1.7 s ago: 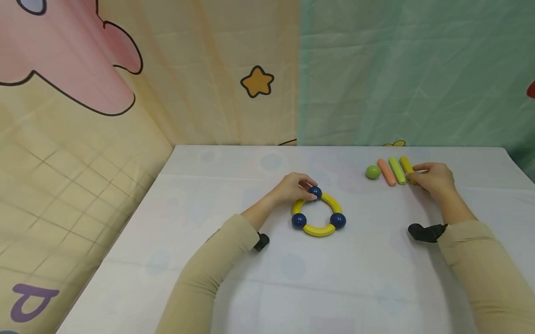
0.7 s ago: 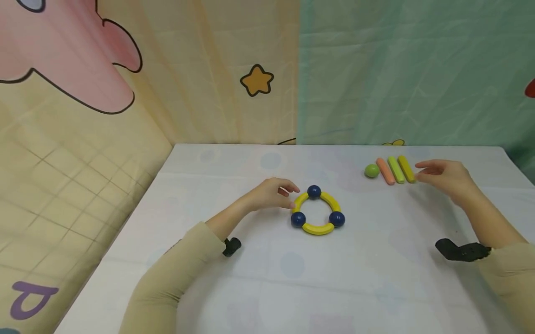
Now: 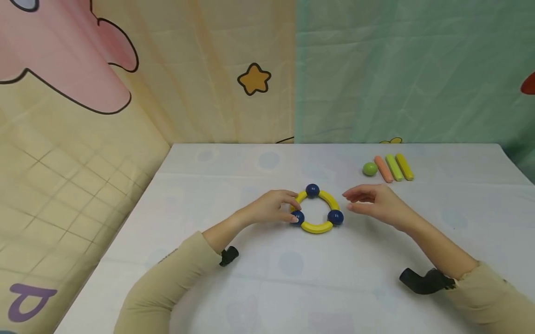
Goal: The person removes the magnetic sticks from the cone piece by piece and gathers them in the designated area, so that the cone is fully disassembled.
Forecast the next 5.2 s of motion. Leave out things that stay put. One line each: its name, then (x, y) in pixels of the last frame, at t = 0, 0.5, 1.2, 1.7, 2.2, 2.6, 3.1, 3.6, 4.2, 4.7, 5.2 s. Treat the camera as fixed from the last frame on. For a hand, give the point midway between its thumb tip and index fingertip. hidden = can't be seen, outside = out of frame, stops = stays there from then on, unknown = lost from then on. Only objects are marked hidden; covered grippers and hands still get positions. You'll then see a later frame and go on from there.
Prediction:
curved yellow magnetic stick: (316, 228) (316, 228) (312, 228) (313, 227) (316, 233) (318, 232) (316, 229) (318, 217) (327, 200) (329, 178) (327, 168)
right hand: (344, 201) (316, 219) (310, 231) (309, 232) (311, 238) (316, 237) (316, 233) (318, 222) (326, 204) (327, 179) (325, 166)

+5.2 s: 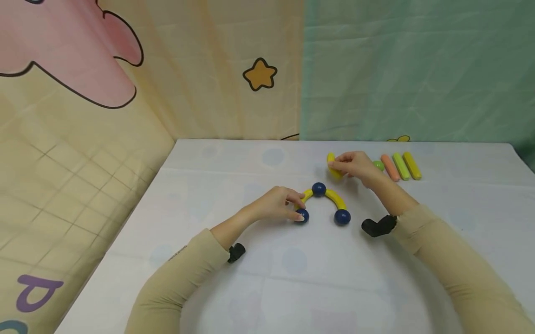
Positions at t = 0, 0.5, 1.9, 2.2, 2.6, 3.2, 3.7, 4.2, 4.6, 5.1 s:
curved yellow magnetic stick: (335, 198) (335, 198) (335, 198) (335, 198) (335, 198) (335, 198) (331, 200) (328, 198) (322, 199) (319, 200)
curved yellow magnetic stick: (306, 196) (306, 196) (306, 196) (306, 196) (306, 196) (302, 206) (294, 214) (294, 224) (292, 227) (286, 229)
dark blue magnetic ball: (342, 217) (342, 217) (342, 217) (342, 217) (342, 218) (344, 218) (348, 213) (347, 201) (340, 201) (337, 203)
dark blue magnetic ball: (318, 189) (318, 189) (318, 189) (318, 189) (319, 189) (317, 191) (311, 200) (311, 208) (305, 213) (298, 212)
dark blue magnetic ball: (302, 216) hidden (301, 216) (301, 216) (301, 216) (304, 222) (295, 231) (298, 243) (296, 249) (293, 251)
right hand: (330, 164) (329, 164) (335, 172) (340, 186) (338, 204) (337, 208) (341, 208) (342, 200) (335, 201) (332, 203)

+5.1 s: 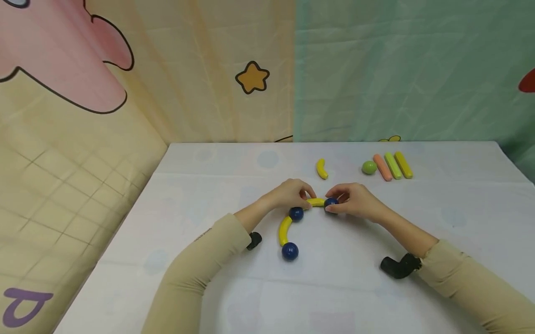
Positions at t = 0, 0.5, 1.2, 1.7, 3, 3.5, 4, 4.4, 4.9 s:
dark blue magnetic ball: (331, 204) (331, 206) (348, 203) (359, 191) (372, 183) stops
left hand: (312, 204) (312, 205) (312, 207) (311, 206) (303, 204) (295, 204) (284, 214) (288, 215) (290, 217)
right hand: (326, 204) (327, 207) (344, 204) (354, 190) (368, 180) (370, 177) (356, 175) (325, 191) (303, 203)

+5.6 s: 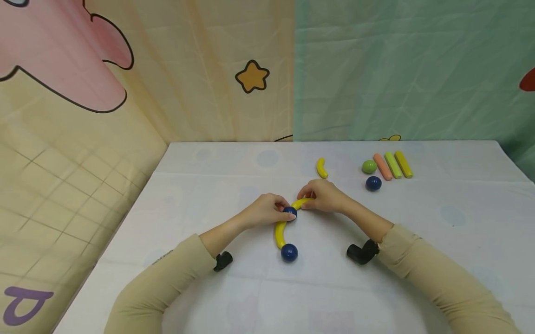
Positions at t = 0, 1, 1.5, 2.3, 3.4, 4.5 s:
curved yellow magnetic stick: (302, 202) (303, 198) (305, 177) (307, 163) (304, 168) (305, 169)
right hand: (299, 204) (300, 201) (304, 179) (307, 164) (305, 167) (287, 217)

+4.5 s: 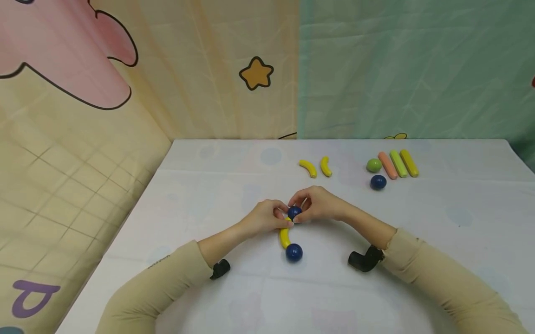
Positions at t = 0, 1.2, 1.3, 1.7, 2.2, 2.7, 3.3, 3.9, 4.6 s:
dark blue magnetic ball: (294, 213) (298, 203) (303, 193) (320, 183) (346, 172) (358, 171) stops
right hand: (291, 215) (293, 204) (298, 195) (316, 183) (342, 172) (354, 169) (356, 170) (357, 170) (359, 167)

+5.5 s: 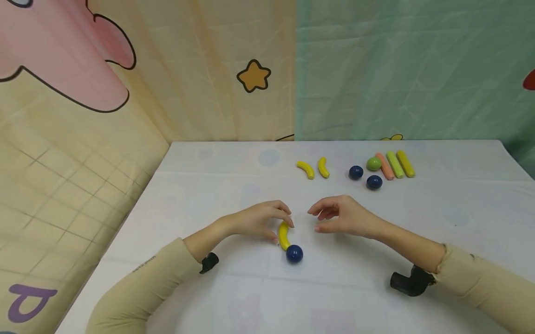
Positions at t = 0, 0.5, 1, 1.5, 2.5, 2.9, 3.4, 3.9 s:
curved yellow magnetic stick: (283, 235) (283, 235) (284, 236) (286, 236) (292, 223) (289, 217) (287, 198) (278, 177)
dark blue magnetic ball: (294, 253) (295, 253) (296, 252) (304, 244) (316, 216) (325, 206) (346, 183) (360, 168)
right hand: (311, 222) (294, 254) (291, 257) (299, 248) (313, 217) (323, 207) (345, 182) (357, 166)

